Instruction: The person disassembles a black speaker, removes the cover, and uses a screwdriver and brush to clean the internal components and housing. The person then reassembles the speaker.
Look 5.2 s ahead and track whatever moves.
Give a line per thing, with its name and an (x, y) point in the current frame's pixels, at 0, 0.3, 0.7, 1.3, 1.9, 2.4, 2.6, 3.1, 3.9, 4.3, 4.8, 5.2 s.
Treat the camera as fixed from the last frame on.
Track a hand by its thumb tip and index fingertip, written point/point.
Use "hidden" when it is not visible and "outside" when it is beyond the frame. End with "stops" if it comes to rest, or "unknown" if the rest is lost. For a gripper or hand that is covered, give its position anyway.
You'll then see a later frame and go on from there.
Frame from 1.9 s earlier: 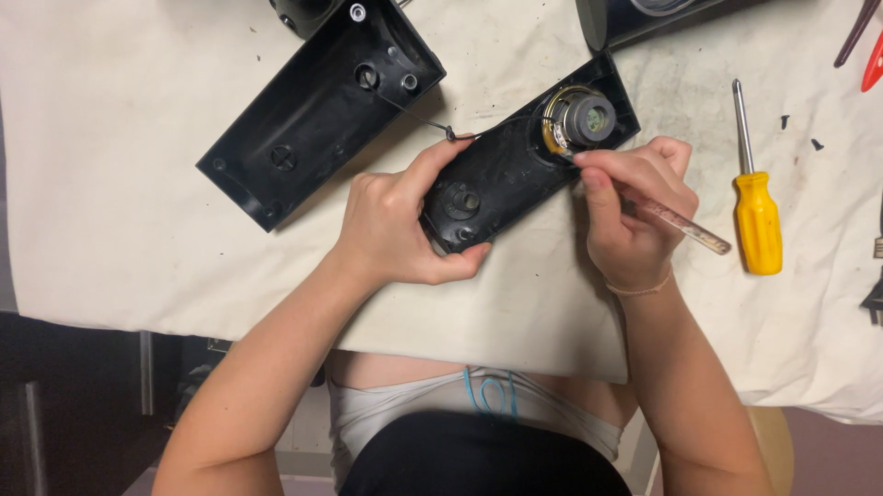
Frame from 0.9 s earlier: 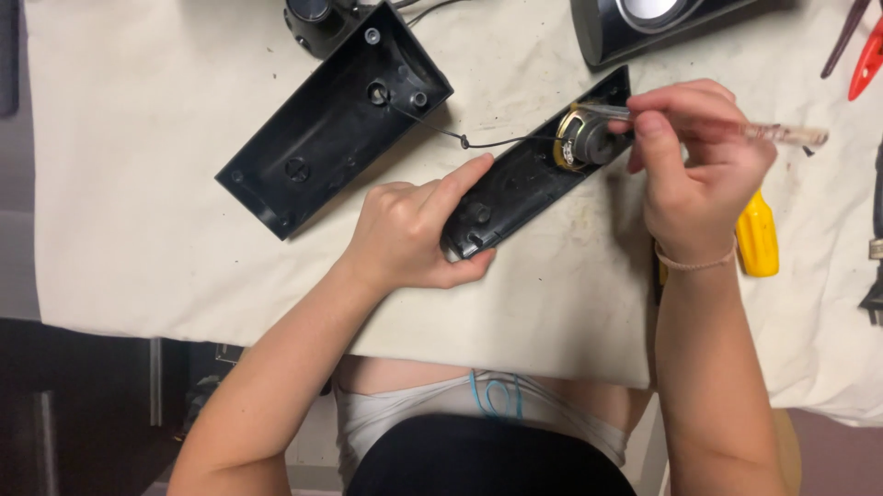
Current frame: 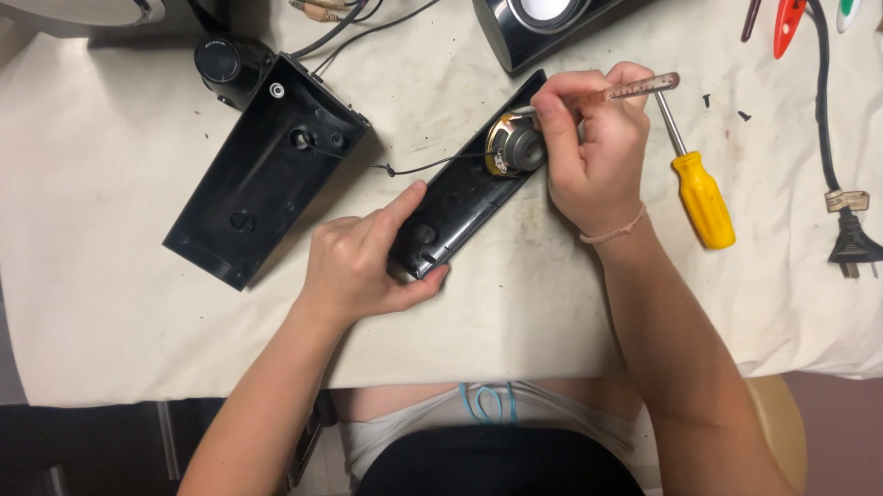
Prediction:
thin pink-handled brush: (600, 96) (614, 85) (601, 89) (614, 91) (615, 110) (630, 104) (604, 114) (611, 120) (636, 92) (612, 98) (610, 92) (608, 127)
left hand: (440, 259)/(416, 187) (440, 260)/(411, 184) (438, 253)/(402, 173) (441, 253)/(400, 175) (442, 252)/(399, 176) (443, 254)/(399, 179) (443, 253)/(398, 177) (443, 253)/(400, 176) (417, 238)/(403, 151) (415, 242)/(402, 148) (416, 240)/(402, 154) (412, 238)/(404, 163)
right hand: (551, 96)/(540, 113) (570, 83)/(558, 102) (564, 85)/(555, 101) (579, 91)/(566, 112) (580, 113)/(567, 127) (587, 108)/(585, 112) (556, 117)/(559, 134) (568, 116)/(566, 126) (610, 93)/(586, 107) (595, 99)/(571, 119) (582, 91)/(558, 113) (569, 114)/(551, 126)

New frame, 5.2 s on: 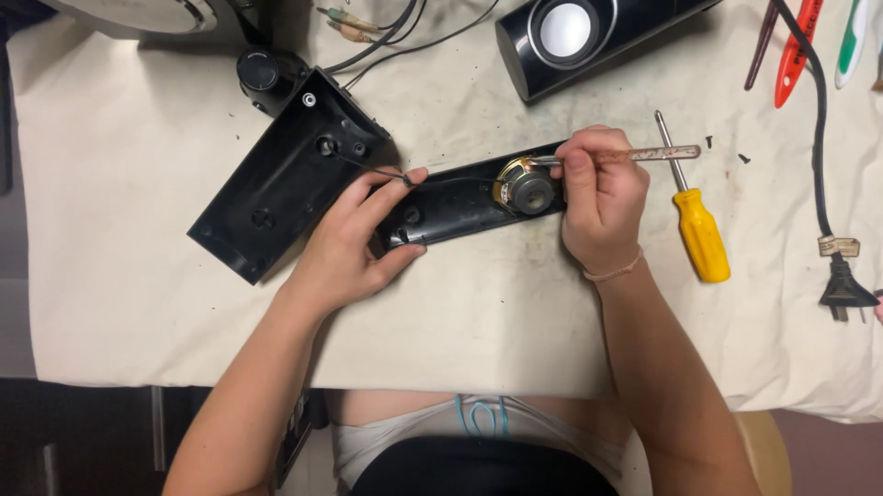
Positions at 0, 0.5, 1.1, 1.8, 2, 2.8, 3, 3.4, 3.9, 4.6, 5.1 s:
black speaker front panel with driver: (472, 197) (476, 201) (471, 198) (475, 182) (472, 184) (479, 180) (485, 177) (486, 178) (481, 179) (490, 176) (486, 163)
thin pink-handled brush: (615, 157) (628, 152) (630, 148) (534, 217) (515, 207) (510, 202) (623, 208) (745, 202) stops
blue-handled paintbrush: hidden hidden hidden hidden hidden hidden hidden hidden outside outside (527, 190)
left hand: (422, 246)/(421, 175) (419, 244)/(423, 178) (419, 245)/(420, 180) (439, 274)/(405, 178) (435, 278)/(408, 182) (441, 272)/(408, 179) (440, 272)/(411, 177) (441, 272)/(413, 174) (437, 269)/(407, 180) (448, 261)/(414, 166) (442, 244)/(406, 158)
right hand: (580, 142)/(562, 151) (584, 144)/(567, 153) (587, 142)/(577, 145) (521, 206)/(518, 201) (499, 199)/(489, 194) (499, 195)/(483, 186) (592, 197)/(577, 188) (779, 163)/(802, 186) outside (879, 51)/outside (510, 182)/(502, 174)

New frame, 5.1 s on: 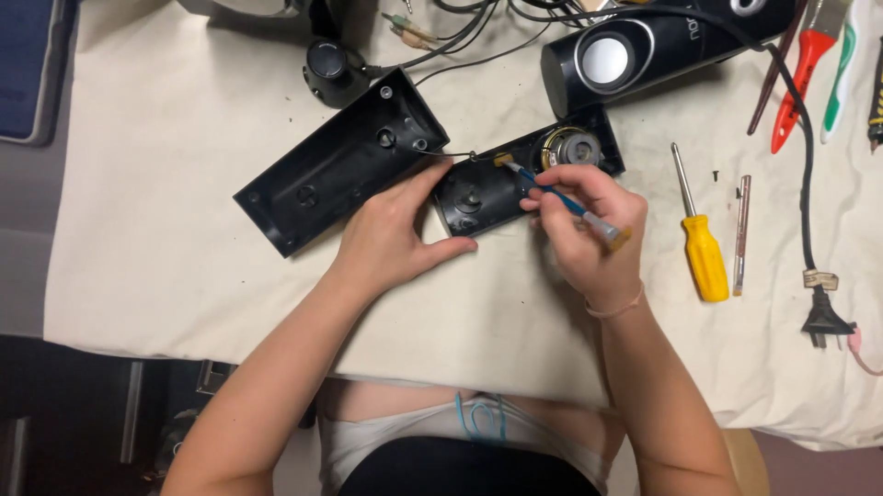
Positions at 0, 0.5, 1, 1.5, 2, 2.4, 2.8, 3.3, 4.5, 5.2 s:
blue-handled paintbrush: (561, 200) (567, 202) (533, 214) (565, 215) (501, 239) (507, 239) (535, 239) (552, 218) (530, 213) (535, 220)
left hand: (474, 244)/(450, 160) (471, 246)/(448, 161) (470, 242)/(441, 155) (470, 248)/(451, 162) (472, 246)/(450, 159) (470, 249)/(452, 161) (468, 245)/(452, 162) (469, 246)/(451, 161) (466, 241)/(434, 147) (466, 244)/(447, 154)
right hand: (546, 191)/(539, 184) (557, 193)/(536, 194) (527, 201)/(507, 199) (554, 201)/(534, 213) (488, 230)/(473, 223) (492, 227)/(475, 229) (519, 225)/(504, 237) (544, 200)/(524, 217) (518, 204)/(502, 200) (528, 210)/(509, 207)

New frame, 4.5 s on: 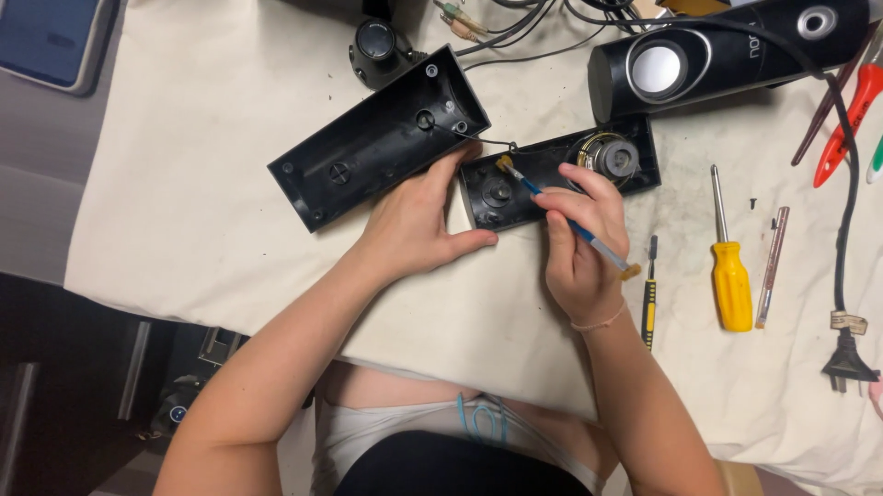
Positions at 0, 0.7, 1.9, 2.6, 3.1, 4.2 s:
blue-handled paintbrush: (567, 218) (572, 225) (619, 204) (609, 212) (605, 202) (587, 224)
left hand: (494, 240)/(473, 141) (495, 242)/(486, 149) (495, 237)/(486, 147) (495, 237)/(486, 150) (497, 236)/(481, 151) (483, 228)/(486, 156)
right hand: (556, 207)/(539, 201) (566, 214)/(545, 209) (612, 188)/(590, 187) (610, 197)/(586, 184) (592, 187)/(581, 178) (577, 214)/(553, 222)

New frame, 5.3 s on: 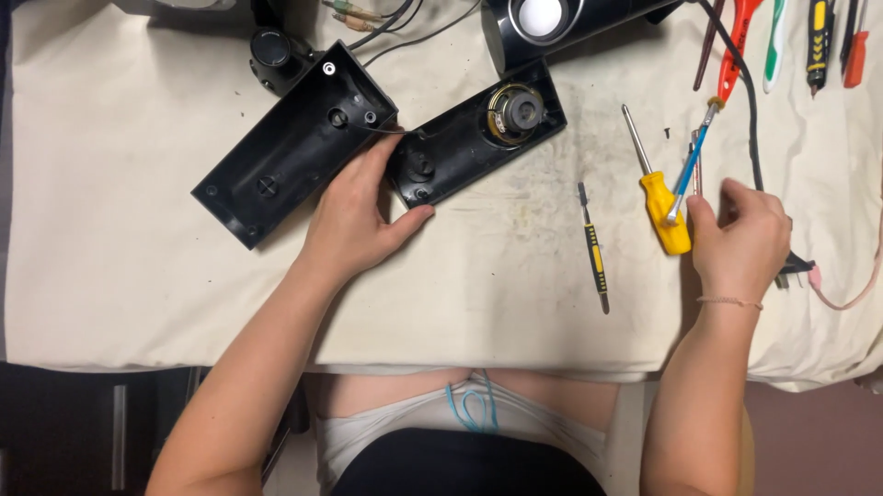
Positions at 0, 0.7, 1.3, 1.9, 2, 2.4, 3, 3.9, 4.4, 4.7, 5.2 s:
thin pink-handled brush: (697, 172) (800, 172) (599, 141) (579, 139) (573, 137) (573, 143) (589, 143) (598, 132) stops
left hand: (428, 209)/(400, 134) (403, 201)/(386, 115) (428, 199)/(397, 115) (428, 198)/(399, 116) (426, 199)/(398, 116) (427, 198)/(399, 116) (428, 197)/(401, 115) (428, 200)/(396, 124) stops
right hand: (702, 197)/(724, 188) (800, 209)/(789, 202) (590, 147)/(580, 138) (567, 137)/(554, 124) (564, 139)/(552, 127) (566, 144)/(554, 136) (578, 142)/(566, 141) (585, 124)/(571, 135) (580, 124)/(568, 142) (591, 129)/(578, 150) (589, 124)/(575, 145)

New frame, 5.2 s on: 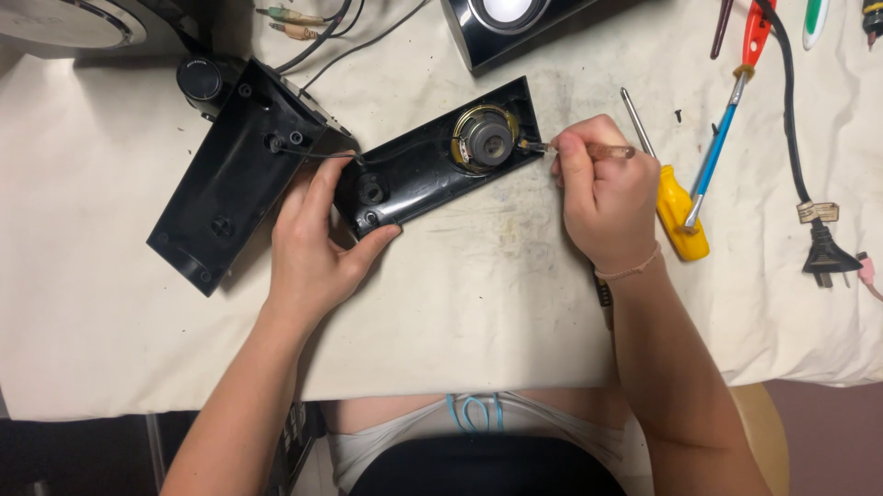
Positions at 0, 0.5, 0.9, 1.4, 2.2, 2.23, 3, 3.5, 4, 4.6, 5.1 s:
black speaker front panel with driver: (437, 158) (437, 157) (437, 156) (436, 155) (434, 163) (434, 163) (419, 172) (423, 173) (426, 166) (435, 168) (440, 174)
thin pink-handled brush: (577, 149) (573, 159) (581, 154) (580, 137) (558, 130) (559, 126) (469, 130) (482, 201) (472, 211) (540, 196) (548, 188)
left hand: (395, 229)/(346, 153) (394, 227)/(346, 152) (396, 226)/(346, 150) (393, 227)/(347, 149) (395, 229)/(348, 146) (395, 230)/(348, 147) (391, 232)/(344, 157) (396, 236)/(344, 156) (404, 242)/(352, 166) (394, 254)/(361, 172) (400, 250)/(370, 181)
right hand: (570, 129)/(557, 152) (568, 135)/(548, 161) (572, 132)/(551, 157) (574, 118)/(551, 128) (546, 113)/(524, 120) (547, 111)/(525, 119) (450, 123)/(459, 139) (490, 208)/(481, 180) (468, 203)/(450, 194) (530, 180)/(509, 190) (547, 172)/(523, 181)

